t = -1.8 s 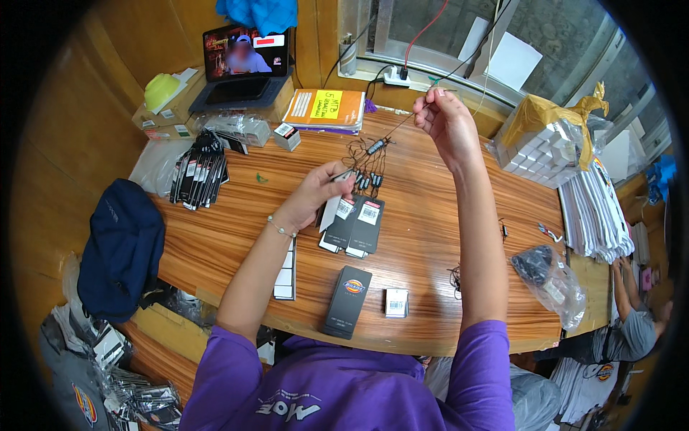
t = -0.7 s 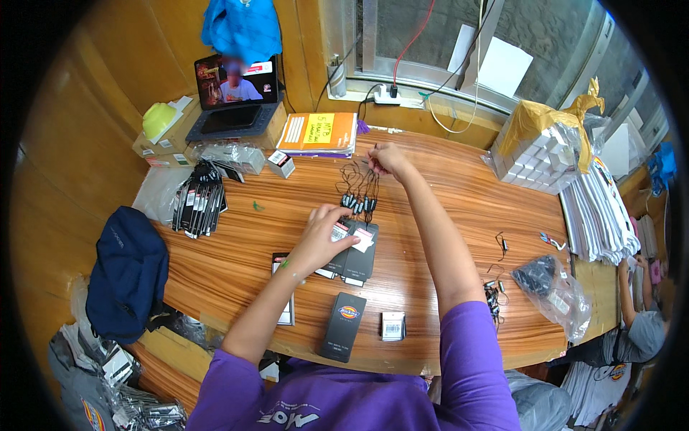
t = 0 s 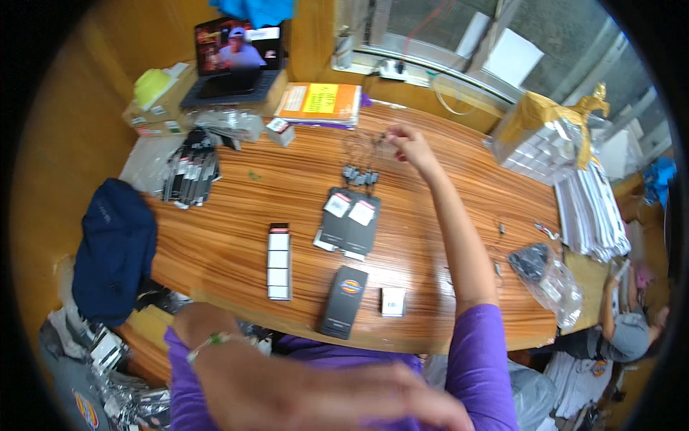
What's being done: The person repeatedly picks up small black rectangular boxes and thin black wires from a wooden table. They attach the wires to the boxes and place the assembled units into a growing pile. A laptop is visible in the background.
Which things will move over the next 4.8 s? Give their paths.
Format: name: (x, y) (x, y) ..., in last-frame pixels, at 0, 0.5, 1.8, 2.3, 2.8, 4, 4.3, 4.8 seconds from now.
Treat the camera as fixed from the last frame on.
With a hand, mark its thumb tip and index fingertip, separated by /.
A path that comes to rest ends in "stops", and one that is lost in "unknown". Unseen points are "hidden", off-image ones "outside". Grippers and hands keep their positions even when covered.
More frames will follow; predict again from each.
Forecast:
black hang tag with barcode label: (344, 302) (344, 302) (344, 302) (344, 302) (344, 302) (344, 302) (341, 301) (360, 322)
left hand: outside outside (195, 39)/(193, 32) (212, 62)/(204, 40) unknown
right hand: (388, 136)/(385, 131) (408, 171)/(412, 167) (404, 179)/(414, 173) (394, 172)/(406, 163) outside (459, 312)/(457, 310) (392, 302)/(396, 277) (368, 315)/(378, 296)

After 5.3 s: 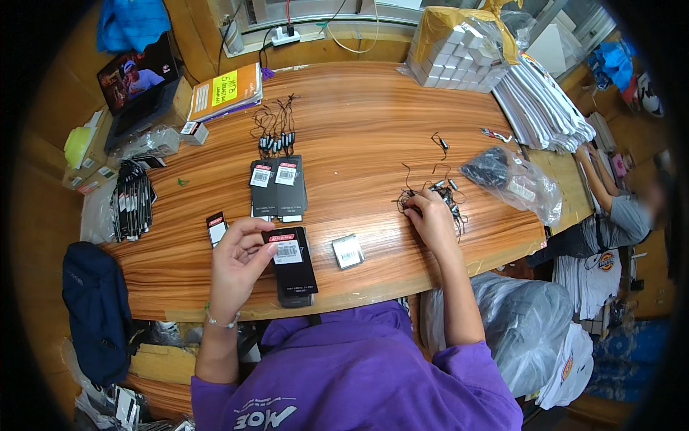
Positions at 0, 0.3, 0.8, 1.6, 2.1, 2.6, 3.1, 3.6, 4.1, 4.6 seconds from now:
black hang tag with barcode label: (291, 261) (300, 263) (304, 266) (329, 272) (350, 222) (313, 234) (284, 126) (274, 141) (281, 132) (272, 130)
black cord with plastic seal: hidden (432, 202) (442, 191) (441, 191) (374, 199) (333, 194) (314, 101) (295, 142) (294, 128) (282, 133)
left hand: (273, 248)/(269, 226) (286, 250)/(284, 229) (291, 252)/(289, 232) (321, 261)/(328, 252) (347, 210)/(353, 204) (305, 220)/(311, 212) (281, 119)/(280, 96) (273, 133)/(274, 116) (279, 134)/(280, 119) (268, 130)/(269, 118)
right hand: (412, 207)/(414, 203) (427, 191)/(428, 194) (445, 179)/(443, 182) (442, 179)/(439, 175) (409, 203)/(396, 191) (414, 171)/(411, 156) (312, 103)/(315, 109) (291, 127)/(298, 129) (295, 129)/(301, 130) (286, 131)/(288, 134)

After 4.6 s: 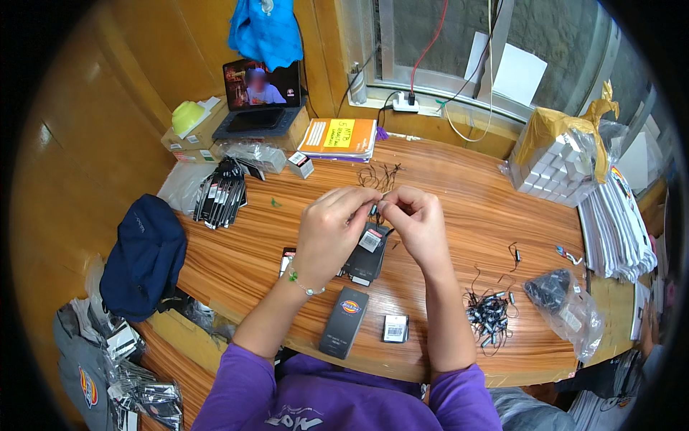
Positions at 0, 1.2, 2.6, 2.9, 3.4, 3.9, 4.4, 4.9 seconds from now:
black hang tag with barcode label: (371, 207) (358, 209) (357, 205) (374, 221) (417, 218) (412, 231) (406, 246) (406, 245)
black cord with plastic seal: (379, 210) hidden hidden (397, 202) (416, 198) (403, 235) (403, 196) (399, 186)
long white and black strip tag: (287, 261) (287, 261) (287, 261) (287, 261) (288, 282) (332, 233) (383, 217) (392, 195)
left hand: (368, 205)/(373, 195) (358, 205)/(357, 189) (354, 206)/(361, 198) (372, 222)/(374, 214) (291, 260)/(289, 239) (328, 213)/(329, 202) (388, 192)/(384, 179) (392, 191)/(397, 181)
right hand: (384, 210)/(384, 213) (372, 205)/(376, 209) (370, 199)/(365, 198) (429, 169)/(421, 172) (428, 168)/(428, 165) (403, 190)/(406, 179) (405, 188)/(408, 184) (409, 176)/(404, 159)

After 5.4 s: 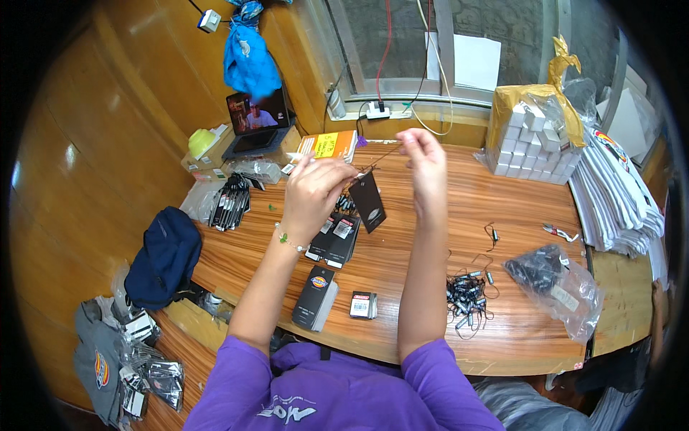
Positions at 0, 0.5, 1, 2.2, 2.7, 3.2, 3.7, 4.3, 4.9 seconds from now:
black hang tag with barcode label: (367, 201) (356, 208) (346, 215) (334, 194) (333, 181) (333, 202) (325, 206) (334, 214) (329, 211)
black cord with plastic seal: (382, 157) (354, 180) (350, 184) (316, 173) (331, 158) (308, 173) (299, 171) (302, 171) (304, 170)
long white and black strip tag: (354, 178) (355, 232) (358, 207) (335, 175) (319, 194) (326, 191) (309, 202) (316, 205) (322, 209)
left hand: (351, 179)/(354, 172) (347, 196)/(351, 189) (353, 210)/(355, 199) (332, 191)/(324, 179) (326, 174)/(326, 172) (320, 183)/(320, 180) (313, 178)/(320, 175) stops
right hand: (406, 133)/(401, 136) (386, 140)/(377, 142) (377, 137)/(372, 139) (365, 147)/(364, 153) (384, 143)/(380, 148) (364, 151)/(363, 152) (330, 177)/(331, 173) stops

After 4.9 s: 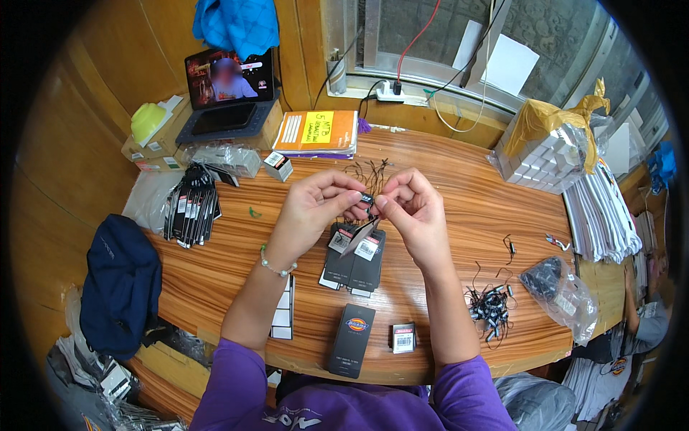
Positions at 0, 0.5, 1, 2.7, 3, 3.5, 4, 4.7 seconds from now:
black hang tag with barcode label: (361, 236) (361, 250) (359, 235) (342, 251) stops
black cord with plastic seal: (367, 199) (362, 209) (374, 187) (354, 202) (360, 214) (360, 214) hidden hidden
long white and black strip tag: (360, 239) (372, 251) (372, 233) (330, 284) stops
black hang tag with barcode label: (351, 339) (351, 339) (351, 339) (351, 339) (355, 339) (351, 337) (379, 349) (399, 340)
left hand: (356, 193)/(361, 187) (357, 205)/(363, 202) (363, 197)/(364, 175) (326, 296)/(319, 269) (358, 345)/(358, 304) (352, 329)/(354, 309) (369, 343)/(374, 320) (390, 332)/(396, 320)
right hand: (380, 199)/(386, 190) (371, 212)/(376, 202) (373, 194)/(365, 210) (363, 160)/(365, 169) (398, 217)/(395, 211) (409, 337)/(413, 325) (447, 330)/(453, 325) (517, 309)/(516, 307)

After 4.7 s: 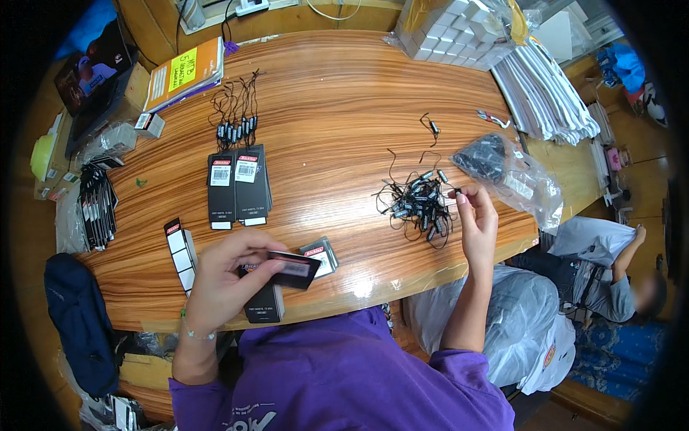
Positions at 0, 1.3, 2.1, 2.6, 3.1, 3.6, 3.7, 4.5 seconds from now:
black hang tag with barcode label: (292, 269) (294, 230) (255, 168) (263, 176) (267, 180) (262, 170) (258, 144) (295, 160)
black cord with plastic seal: (453, 194) (329, 196) (285, 173) (292, 172) (293, 183) (289, 174) (281, 179) (304, 150)
left hand: (278, 263)/(280, 245) (291, 217)/(298, 203) (255, 160)/(250, 142) (268, 164)/(262, 145) (274, 169)/(272, 151) (272, 169)/(276, 152) (270, 170)/(274, 154) (200, 205)/(180, 165)
right hand: (456, 197)/(455, 195) (440, 165)/(432, 154) (285, 154)/(287, 146) (287, 154)/(291, 141) (292, 160)/(292, 142) (288, 155)/(287, 137) (288, 151)/(286, 134) (323, 84)/(316, 73)

